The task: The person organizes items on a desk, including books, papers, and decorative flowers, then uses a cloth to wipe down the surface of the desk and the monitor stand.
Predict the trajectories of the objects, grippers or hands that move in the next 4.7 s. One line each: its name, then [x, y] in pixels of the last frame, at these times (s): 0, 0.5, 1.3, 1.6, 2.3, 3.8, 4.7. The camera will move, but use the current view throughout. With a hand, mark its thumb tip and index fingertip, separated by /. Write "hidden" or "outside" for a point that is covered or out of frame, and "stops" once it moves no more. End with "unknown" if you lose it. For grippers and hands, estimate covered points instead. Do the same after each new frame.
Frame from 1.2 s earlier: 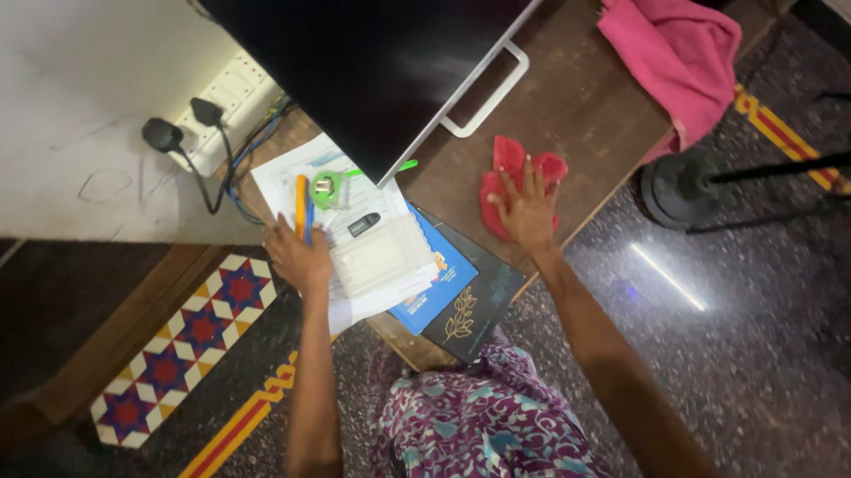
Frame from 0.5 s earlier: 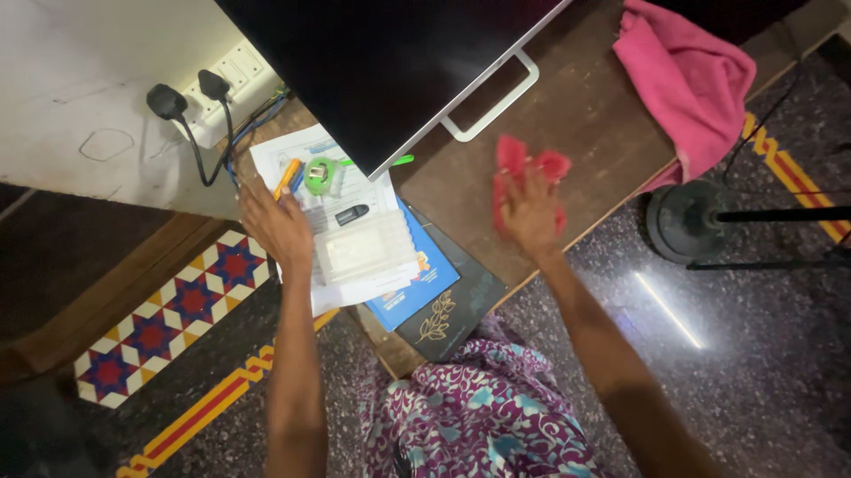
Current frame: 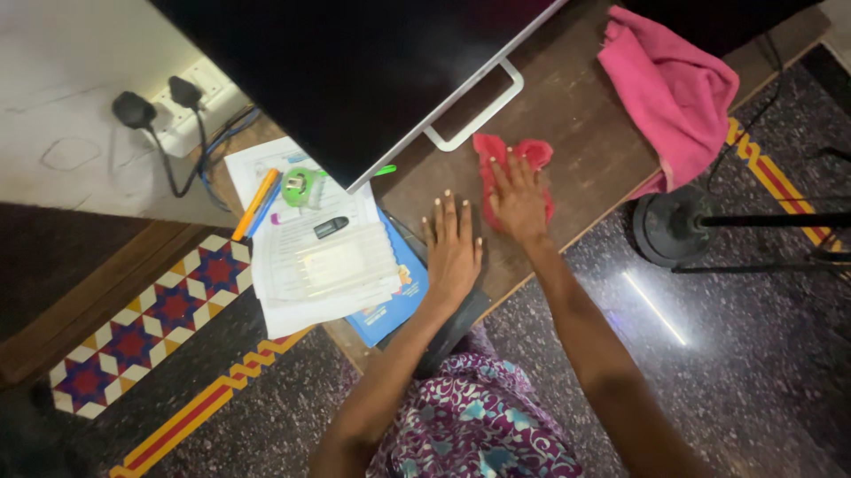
red cloth: [513, 179] [558, 171] [553, 182] [524, 209] [535, 177] [466, 95] [508, 67]
left hand: [479, 239]/[466, 201] [498, 233]/[473, 194] [502, 237]/[475, 195] [502, 238]/[476, 196] [510, 228]/[477, 188] [485, 121]/[441, 115] [479, 122]/[437, 115]
right hand: [492, 192]/[495, 159] [540, 182]/[543, 151] [538, 195]/[537, 170] [507, 226]/[501, 199] [524, 201]/[513, 169] [439, 99]/[436, 90] [486, 69]/[483, 55]

